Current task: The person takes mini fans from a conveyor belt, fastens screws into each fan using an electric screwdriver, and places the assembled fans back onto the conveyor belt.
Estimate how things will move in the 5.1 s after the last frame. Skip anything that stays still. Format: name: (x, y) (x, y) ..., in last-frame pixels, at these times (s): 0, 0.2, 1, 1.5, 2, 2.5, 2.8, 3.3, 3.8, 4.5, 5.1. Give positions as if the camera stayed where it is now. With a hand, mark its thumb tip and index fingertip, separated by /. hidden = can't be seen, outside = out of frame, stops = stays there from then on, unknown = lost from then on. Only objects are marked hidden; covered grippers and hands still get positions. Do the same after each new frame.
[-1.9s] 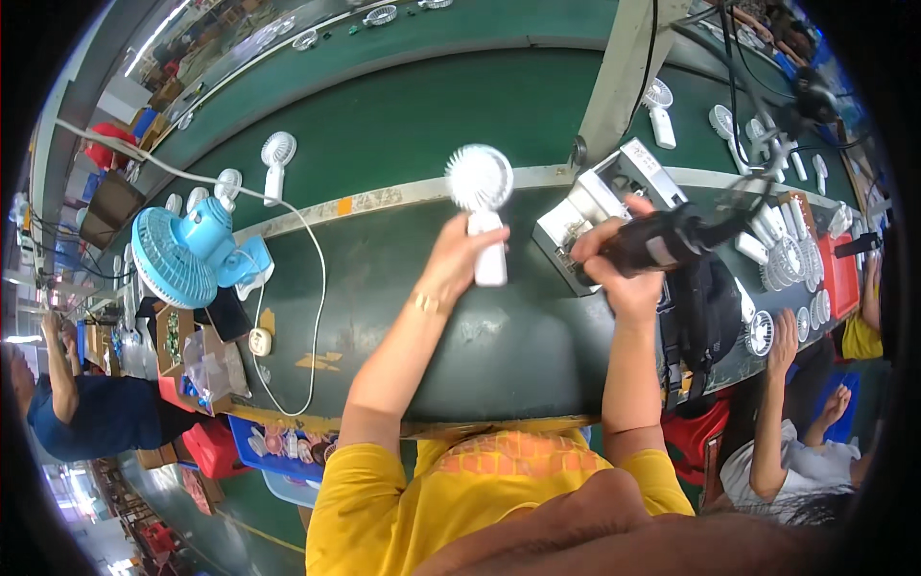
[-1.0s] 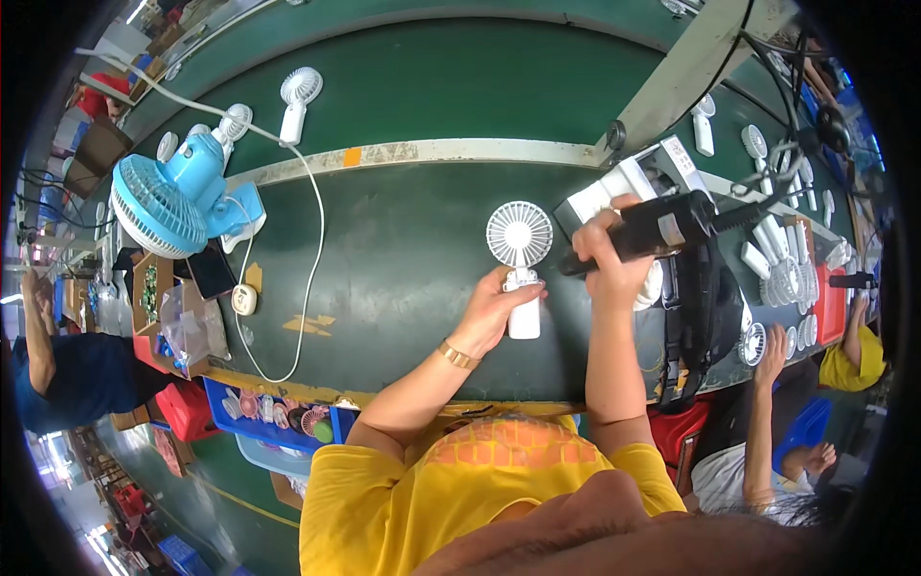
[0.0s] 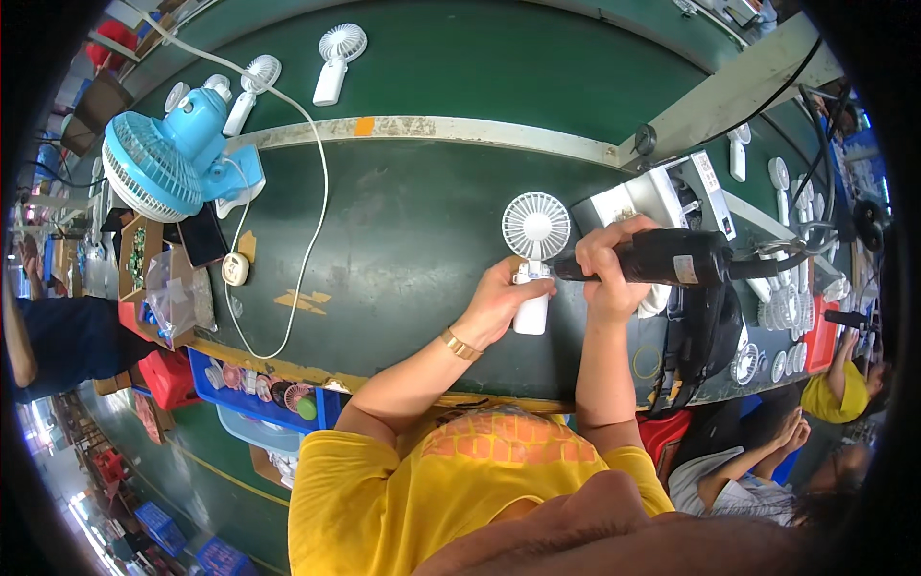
black electric screwdriver: (652, 256) (647, 253) (712, 239) (666, 245) (637, 257) (708, 261) (694, 230) (691, 229) (687, 255) (664, 250) (644, 259)
white mini fan: (534, 256) (532, 255) (539, 257) (544, 254) (545, 256) (522, 239) (601, 94) stops
white mini fan: (337, 60) (337, 60) (337, 60) (337, 60) (337, 60) (337, 60) (337, 60) (482, 145) (533, 269) (535, 266) (525, 267)
left hand: (550, 283)/(548, 270) (552, 284)/(551, 269) (553, 290)/(549, 268) (560, 304)/(555, 287) (557, 303)/(553, 284) (562, 269)/(553, 244) (491, 81)/(449, 57) (531, 198)/(514, 149) (549, 288)/(549, 274) stops
right hand: (598, 249)/(624, 220) (584, 246)/(613, 220) (656, 208)/(695, 196) (613, 227)/(645, 212) (577, 241)/(608, 225) (662, 225)/(704, 209) (640, 210)/(682, 180) (648, 208)/(687, 188) (646, 238)/(676, 207) (626, 252)/(638, 211) (608, 260)/(629, 218)

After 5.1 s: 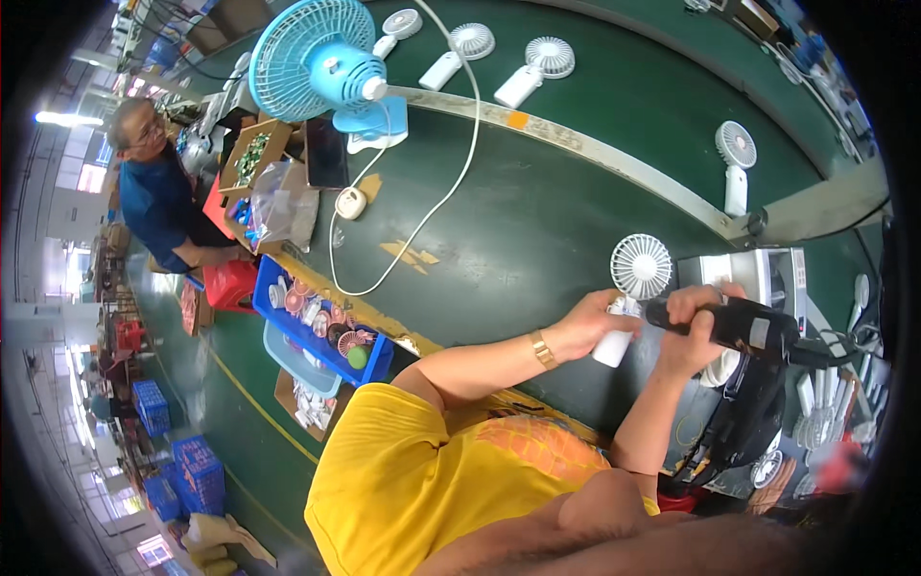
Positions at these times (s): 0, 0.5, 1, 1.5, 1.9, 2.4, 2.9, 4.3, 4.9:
black electric screwdriver: (728, 323) (698, 319) (769, 327) (759, 313) (733, 327) (715, 308) (774, 311) (774, 313) (744, 329)
white mini fan: (630, 294) (625, 290) (622, 293) (650, 283) (656, 290) (647, 288) (752, 186) stops
white mini fan: (535, 69) (535, 69) (535, 69) (535, 69) (535, 69) (535, 69) (614, 95) (523, 179) (523, 179)
white mini fan: (459, 53) (459, 53) (459, 53) (459, 53) (459, 53) (459, 53) (459, 53) (594, 254) (639, 295)
left hand: (638, 323)/(639, 310) (636, 322)/(637, 311) (641, 323)/(640, 309) (639, 342)/(639, 325) (638, 344)/(640, 332) (637, 342)/(640, 326) (651, 132)/(628, 104) (598, 285)/(590, 247) (631, 316)/(632, 304)
right hand: (701, 312)/(726, 283) (665, 293)/(688, 283) (735, 289)/(760, 287) (728, 286)/(755, 273) (702, 308)/(728, 281) (682, 291)/(707, 278) (747, 275)/(776, 271) (752, 278)/(782, 269) (721, 323)/(739, 287)

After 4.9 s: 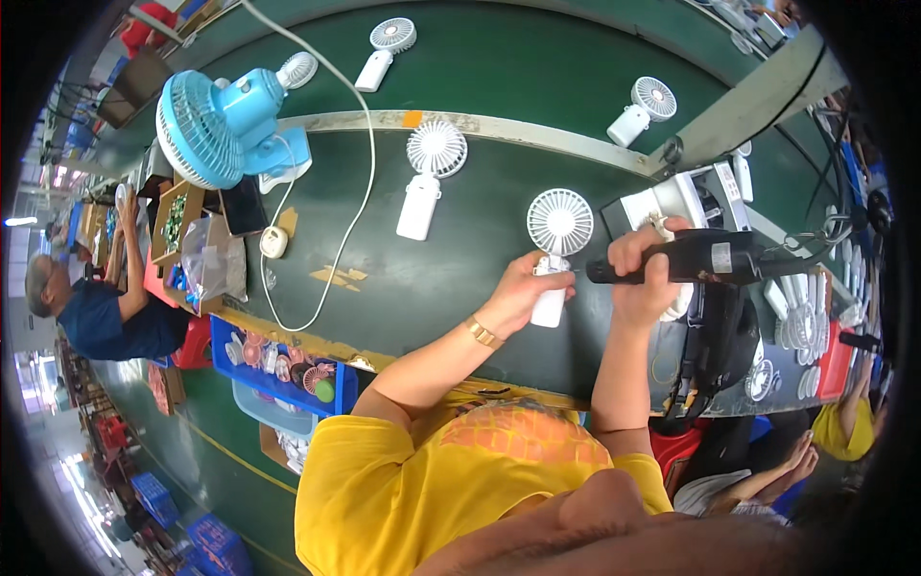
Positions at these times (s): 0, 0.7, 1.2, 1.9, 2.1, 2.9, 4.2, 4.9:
black electric screwdriver: (685, 258) (631, 266) (712, 249) (673, 255) (665, 251) (719, 232) (687, 254) (696, 276)
white mini fan: (555, 253) (543, 260) (538, 260) (574, 251) (577, 251) (563, 121) (682, 120) (682, 120)
white mini fan: (386, 50) (386, 50) (386, 50) (386, 50) (386, 50) (386, 50) (563, 253) (606, 82)
left hand: (570, 278)/(568, 267) (573, 283)/(569, 274) (580, 282)/(575, 270) (585, 303)/(579, 292) (584, 304)/(580, 292) (599, 170)/(579, 139) (577, 281)/(576, 266) (541, 128)/(509, 102)
right hand: (658, 258)/(669, 219) (564, 264)/(593, 241) (675, 219)/(693, 212) (632, 245)/(656, 212) (625, 244)/(650, 212) (686, 204)/(711, 193) (660, 250)/(673, 212) (668, 261)/(689, 231)

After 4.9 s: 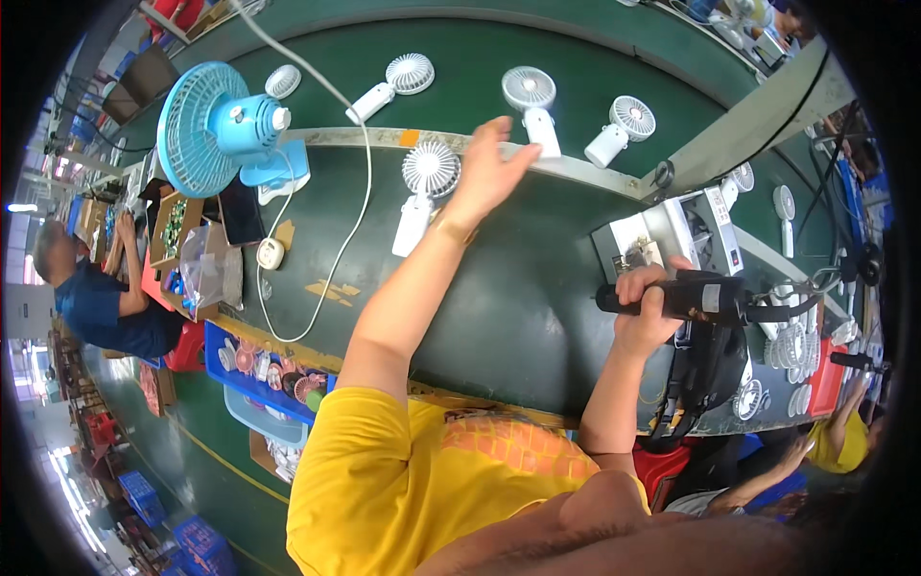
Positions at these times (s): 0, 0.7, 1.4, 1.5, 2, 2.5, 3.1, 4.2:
black electric screwdriver: (682, 300) (678, 298) (631, 310) (616, 301) (720, 295) (683, 288) (677, 278) (715, 269)
white mini fan: (423, 193) (558, 279) (561, 279) (557, 280) (560, 278) (561, 277) (560, 277) (563, 269)
left hand: (536, 149)/(506, 122) (569, 301)/(565, 292) (562, 301)/(563, 290) (557, 303)/(558, 290) (568, 303)/(569, 295) (570, 302)/(571, 296) (571, 301)/(570, 295) (569, 303)/(569, 288)
right hand: (654, 285)/(677, 255) (645, 297)/(664, 254) (587, 293)/(587, 283) (562, 297)/(580, 278) (687, 259)/(714, 255) (648, 270)/(673, 250) (641, 259)/(662, 241) (676, 234)/(699, 228)

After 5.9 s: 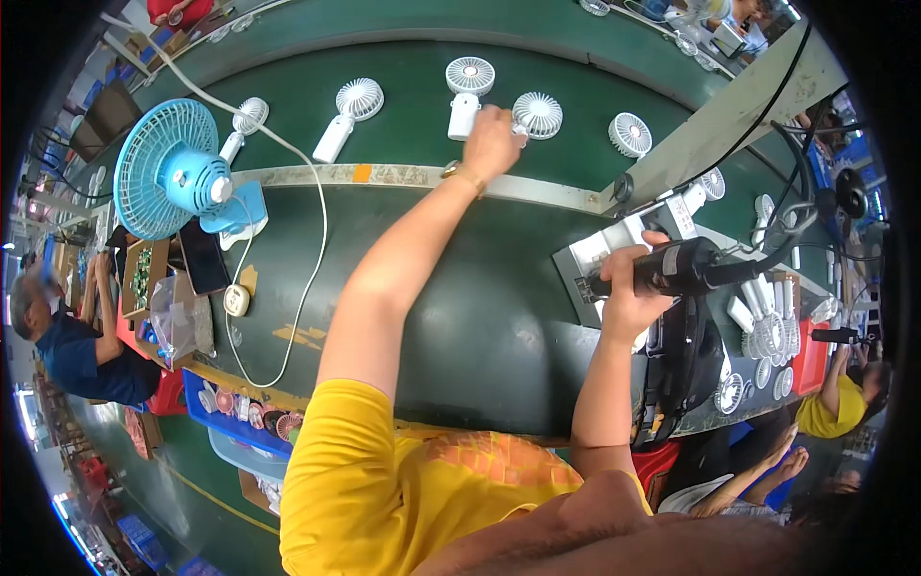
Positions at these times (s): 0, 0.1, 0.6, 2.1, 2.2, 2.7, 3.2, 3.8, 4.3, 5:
black electric screwdriver: (662, 271) (660, 268) (645, 282) (635, 297) (672, 289) (635, 283) (604, 279) (684, 297) (668, 283) (638, 284)
white mini fan: (522, 124) (520, 121) (528, 290) (522, 299) (522, 296) (523, 295) (514, 295) (529, 205) (604, 144) (604, 144)
white mini fan: (350, 115) (350, 115) (350, 115) (350, 115) (350, 115) (350, 115) (350, 115) (350, 115) (489, 136) (524, 294)
left hand: (513, 139)/(498, 108) (527, 147)/(516, 122) (537, 303)/(535, 293) (536, 311)/(535, 302) (538, 313)/(534, 300) (545, 327)/(541, 310) (545, 328)/(543, 312) (555, 247)/(542, 213) (500, 167)/(483, 146) (534, 308)/(531, 297)
right hand: (615, 250)/(648, 234) (609, 252)/(644, 233) (621, 302)/(625, 245) (576, 301)/(593, 275) (619, 275)/(644, 254) (610, 289)/(616, 245) (572, 291)/(582, 249) (647, 278)/(669, 251) (620, 259)/(655, 240) (617, 298)/(617, 246)

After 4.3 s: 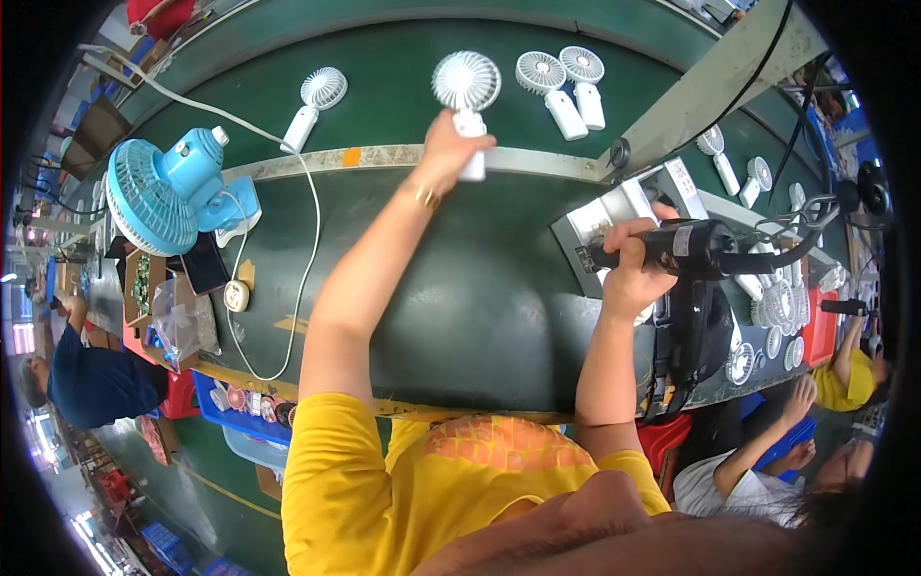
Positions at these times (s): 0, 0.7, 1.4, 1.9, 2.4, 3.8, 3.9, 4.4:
black electric screwdriver: (669, 251) (637, 253) (587, 261) (663, 236) (612, 253) (661, 235) (648, 244) (625, 252)
white mini fan: (468, 109) (512, 272) (510, 271) (509, 268) (510, 269) (572, 106) stops
white mini fan: (315, 105) (315, 105) (315, 105) (315, 105) (315, 105) (486, 185) (508, 242) (520, 272)
left hand: (489, 142)/(469, 122) (533, 283)/(530, 272) (528, 285)/(527, 273) (541, 299)/(532, 275) (543, 304)/(538, 289) (513, 218)/(502, 198) (525, 268)/(520, 253) (535, 288)/(533, 277)
right hand: (617, 227)/(653, 207) (615, 269)/(612, 215) (518, 278)/(541, 248) (614, 223)/(637, 203) (582, 270)/(587, 218) (618, 225)/(641, 206) (618, 239)/(626, 211) (599, 266)/(602, 217)

